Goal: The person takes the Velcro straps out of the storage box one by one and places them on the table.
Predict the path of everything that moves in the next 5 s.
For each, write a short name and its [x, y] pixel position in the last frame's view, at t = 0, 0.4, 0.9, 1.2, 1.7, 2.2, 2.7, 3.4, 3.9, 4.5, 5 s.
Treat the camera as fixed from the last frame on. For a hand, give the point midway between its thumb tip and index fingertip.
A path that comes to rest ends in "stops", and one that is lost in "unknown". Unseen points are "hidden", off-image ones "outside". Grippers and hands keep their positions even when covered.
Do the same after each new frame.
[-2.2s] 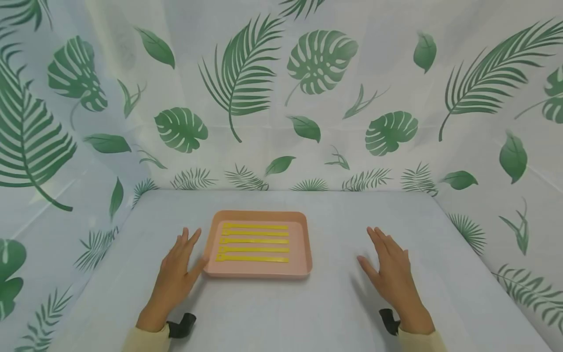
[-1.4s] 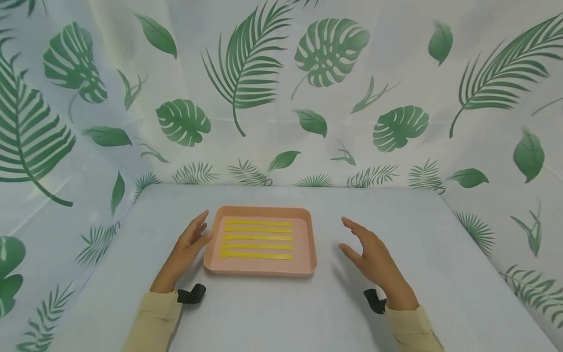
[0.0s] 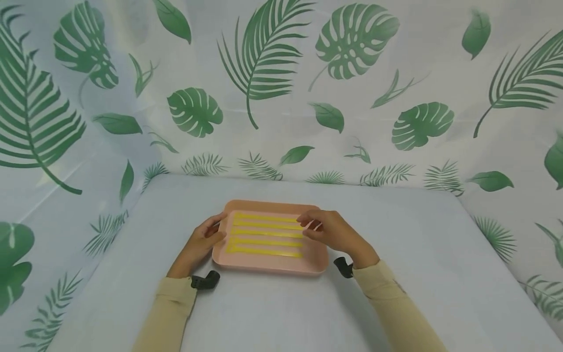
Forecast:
yellow Velcro strap: [264, 252] [264, 252] [264, 252] [264, 252] [263, 250] [265, 252] [272, 242] [280, 229] [288, 227] [300, 226] [317, 226]
right hand: [311, 229] [294, 235] [281, 243] [278, 246] [273, 248] [276, 248] [283, 237] [291, 228] [298, 225] [309, 227] [325, 221]

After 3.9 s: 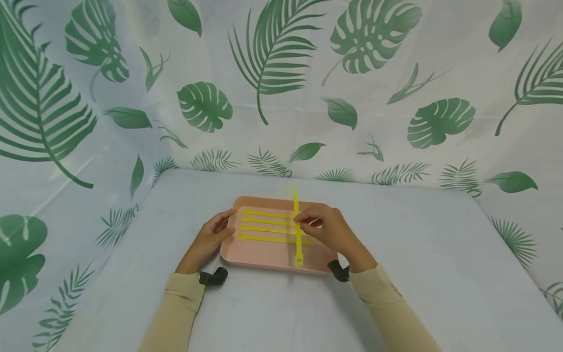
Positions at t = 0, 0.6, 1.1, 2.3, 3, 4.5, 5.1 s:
yellow Velcro strap: [297, 226] [312, 225] [330, 225] [363, 229] [364, 245] [362, 263] [362, 263]
right hand: [308, 224] [319, 227] [336, 221] [367, 226] [366, 241] [381, 227] [358, 209]

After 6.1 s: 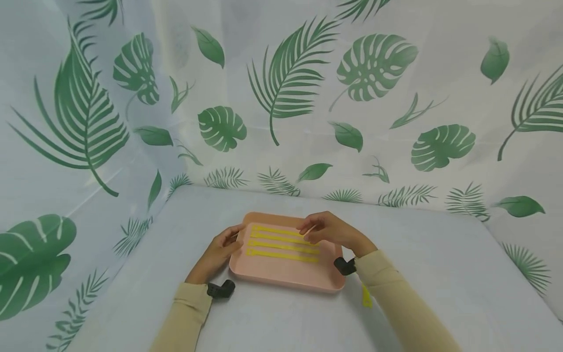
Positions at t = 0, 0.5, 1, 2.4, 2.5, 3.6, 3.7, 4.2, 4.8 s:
yellow Velcro strap: [282, 256] [282, 256] [282, 256] [286, 248] [287, 246] [309, 237] [313, 238] [322, 234] [338, 234]
right hand: [313, 234] [298, 242] [294, 250] [298, 247] [299, 245] [319, 234] [320, 233] [331, 230] [348, 229]

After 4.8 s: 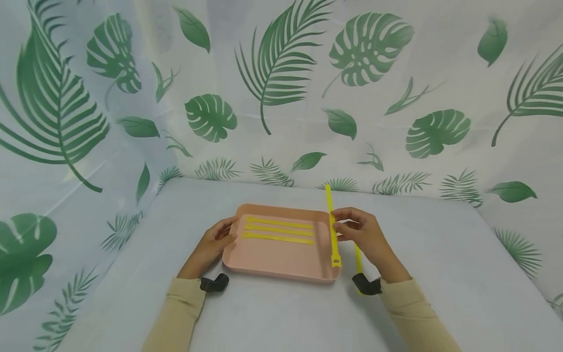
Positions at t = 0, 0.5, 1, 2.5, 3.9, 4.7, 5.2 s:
yellow Velcro strap: [333, 225] [347, 230] [359, 239] [374, 259] [368, 253] stops
right hand: [342, 220] [356, 223] [366, 230] [381, 253] [362, 233] [342, 224] [329, 219]

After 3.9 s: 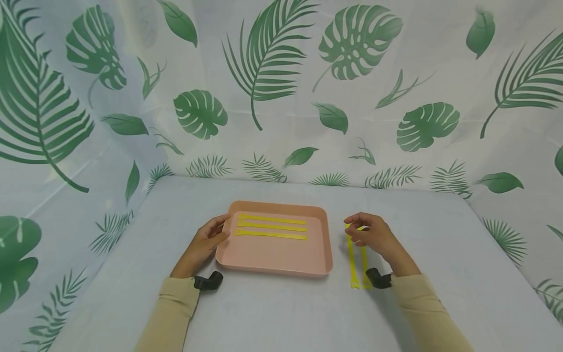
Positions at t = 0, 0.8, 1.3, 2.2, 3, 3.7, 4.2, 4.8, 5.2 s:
yellow Velcro strap: [271, 235] [271, 235] [271, 235] [271, 235] [271, 235] [271, 233] [271, 235] [276, 226] [277, 220]
right hand: [354, 227] [335, 219] [321, 215] [298, 219] [284, 227] [282, 232] [284, 234] [286, 225] [287, 221]

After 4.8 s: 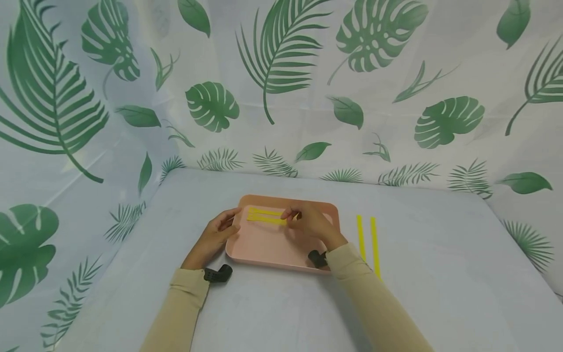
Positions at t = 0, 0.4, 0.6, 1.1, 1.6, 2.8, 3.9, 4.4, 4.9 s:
yellow Velcro strap: [286, 222] [288, 216] [288, 215] [290, 213] [293, 205] [313, 208] [348, 218] [360, 223] [372, 229]
right hand: [296, 221] [297, 217] [299, 216] [302, 210] [303, 205] [322, 202] [356, 209] [368, 213] [381, 219]

